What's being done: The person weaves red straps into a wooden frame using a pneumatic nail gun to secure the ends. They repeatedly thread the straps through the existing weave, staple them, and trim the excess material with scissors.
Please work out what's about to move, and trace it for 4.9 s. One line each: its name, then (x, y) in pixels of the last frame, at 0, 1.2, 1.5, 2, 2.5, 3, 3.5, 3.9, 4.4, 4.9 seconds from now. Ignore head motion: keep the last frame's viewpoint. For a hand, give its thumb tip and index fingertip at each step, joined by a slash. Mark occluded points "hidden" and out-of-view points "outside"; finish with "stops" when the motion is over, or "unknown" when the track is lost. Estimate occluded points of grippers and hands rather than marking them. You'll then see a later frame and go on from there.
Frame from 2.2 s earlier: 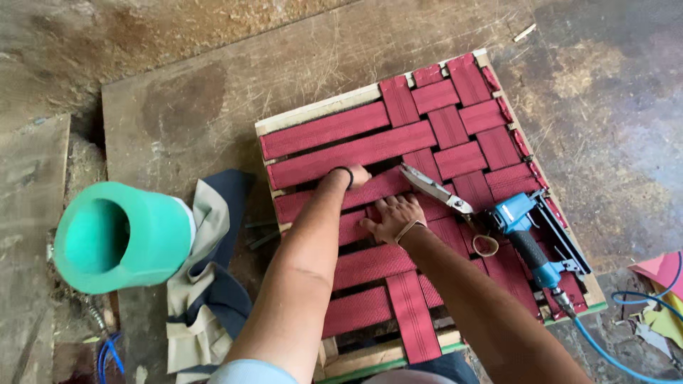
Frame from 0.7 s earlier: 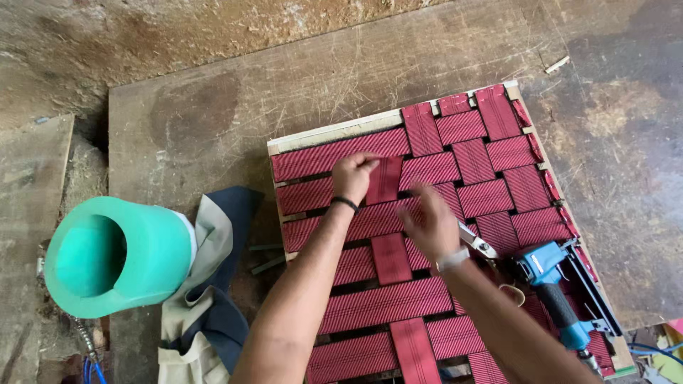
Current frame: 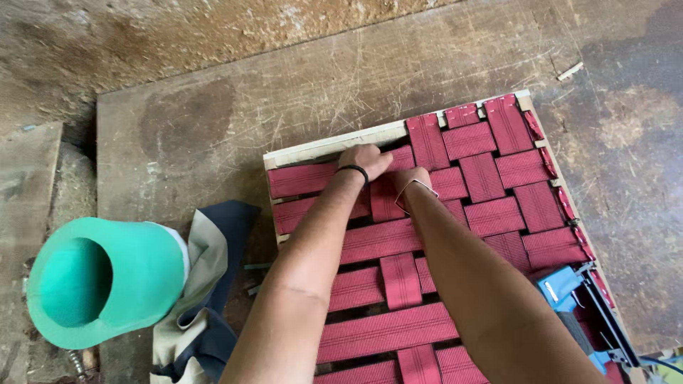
blue pneumatic staple gun: (576, 315) (576, 315) (576, 315) (576, 315) (576, 315) (576, 315) (576, 315) (576, 315) (562, 311) (560, 229)
left hand: (387, 156)/(374, 158) (384, 158)/(382, 156) (383, 159)/(377, 149) (377, 139)/(377, 137) (381, 129)/(381, 122) (382, 137)/(379, 131) (377, 133)/(375, 131) stops
right hand: (387, 182)/(395, 189) (393, 174)/(390, 173) (396, 174)/(388, 177) (390, 173)/(409, 171) (393, 137)/(403, 120) (394, 138)/(396, 130) (392, 135)/(396, 129) (390, 134)/(398, 132) (563, 322)/(580, 301) (538, 241)/(556, 241)

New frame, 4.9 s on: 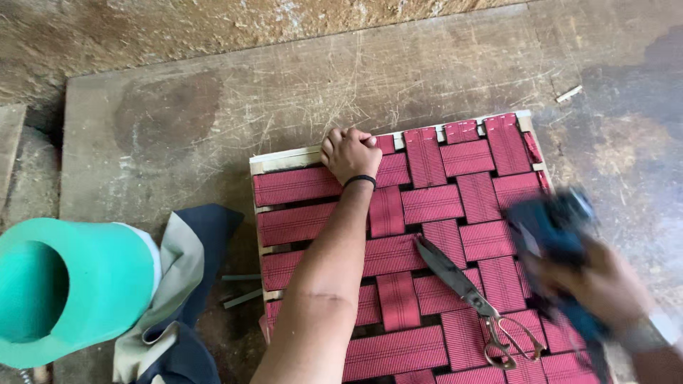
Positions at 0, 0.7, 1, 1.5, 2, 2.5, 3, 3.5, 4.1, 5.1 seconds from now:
red webbing strap: (398, 301) (396, 301) (395, 302) (398, 299) (397, 300) (400, 300) (401, 298) (401, 298) (401, 298) (399, 333)
blue pneumatic staple gun: (557, 256) (389, 154) (389, 155) (389, 155) (386, 156) (380, 157) (393, 161) (424, 151) (498, 215) (498, 215)
left hand: (370, 143)/(367, 142) (364, 143)/(358, 142) (362, 142)/(360, 140) (367, 145)/(365, 141) (362, 151)/(358, 136) (365, 152)/(327, 125) (346, 156)/(333, 129) (349, 155)/(336, 133) (395, 376)/(398, 380) (408, 374)/outside
right hand: (532, 266)/(550, 267) (400, 159)/(403, 161) (395, 160)/(395, 162) (390, 160)/(389, 161) (385, 161)/(384, 162) (372, 162)/(373, 163) (383, 167)/(386, 170) (412, 159)/(416, 163) (493, 296)/(502, 277) outside

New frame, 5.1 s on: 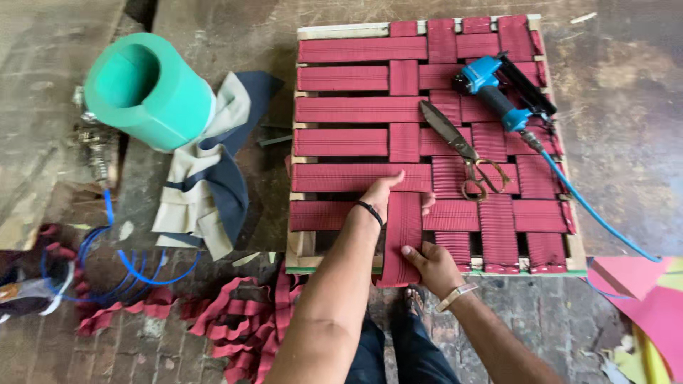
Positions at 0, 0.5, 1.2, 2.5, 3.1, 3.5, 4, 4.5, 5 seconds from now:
red webbing strap: (404, 146) (406, 145) (405, 164) (404, 129) (410, 135) (409, 136) (419, 135) (420, 136) (417, 122)
blue pneumatic staple gun: (499, 94) (499, 94) (499, 94) (499, 94) (499, 94) (508, 72) (551, 169) (496, 229) (496, 229)
left hand: (407, 174)/(425, 190) (412, 183)/(414, 189) (416, 282)/(422, 298) (405, 257)/(407, 261) (423, 269)/(416, 264) (421, 274)/(416, 269) (428, 272)/(426, 266) (424, 271)/(418, 259) (421, 273)/(422, 284)
right hand: (403, 247)/(404, 259) (428, 268)/(434, 212) (424, 252)/(427, 203) (424, 263)/(427, 208) (468, 171)/(482, 149) (503, 102)/(527, 67) (526, 199)/(560, 164) (448, 243)/(481, 216) (439, 226)/(463, 197)

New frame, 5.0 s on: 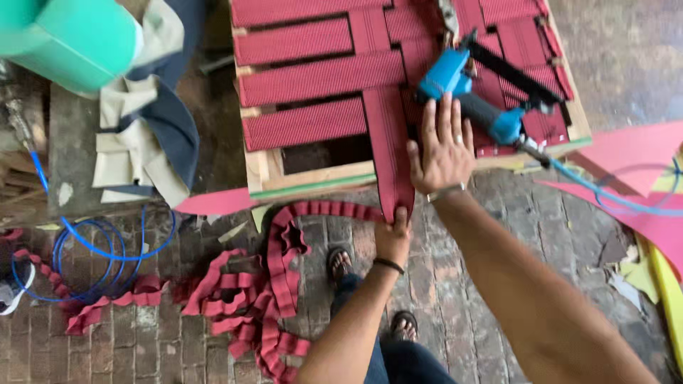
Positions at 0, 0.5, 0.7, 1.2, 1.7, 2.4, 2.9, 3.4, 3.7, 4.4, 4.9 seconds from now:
red webbing strap: (370, 37) (379, 80) (372, 73) (389, 50) (393, 65) (402, 63) (403, 58) (402, 60) (408, 62) (371, 64) (380, 49)
blue pneumatic staple gun: (482, 98) (482, 98) (482, 98) (500, 67) (459, 178) (421, 185) (445, 197) (466, 195) (477, 199) (531, 38) (546, 38)
large brass-handled scissors: (448, 21) (448, 21) (448, 21) (448, 21) (448, 21) (448, 21) (448, 21) (448, 21) (448, 21) (448, 21) (466, 33)
left hand: (406, 212)/(409, 225) (401, 209)/(407, 229) (400, 204)/(402, 221) (417, 200)/(417, 209) (426, 208)/(414, 205) (428, 210)/(426, 212) (434, 202)/(432, 201) (437, 204)/(435, 204) (445, 208)/(436, 206) (403, 213)/(403, 221) (412, 203)/(412, 207)
right hand: (413, 146)/(435, 105) (412, 139)/(429, 99) (410, 144)/(429, 104) (471, 123)/(507, 59) (452, 214)/(467, 221) (416, 212)/(438, 223) (434, 221)/(451, 238) (454, 215)/(468, 229) (463, 217)/(471, 230) (512, 67)/(520, 23) (466, 81)/(476, 66)

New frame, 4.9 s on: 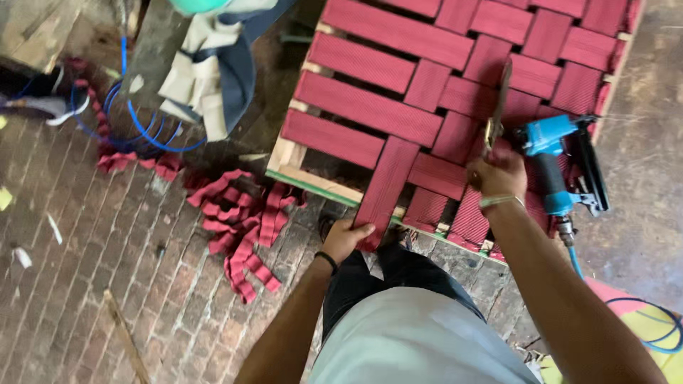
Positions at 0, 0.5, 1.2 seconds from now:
large brass-handled scissors: (494, 126) (459, 269) (407, 244)
right hand: (474, 161)/(494, 153) (497, 313)/(502, 301) (431, 273)/(454, 269)

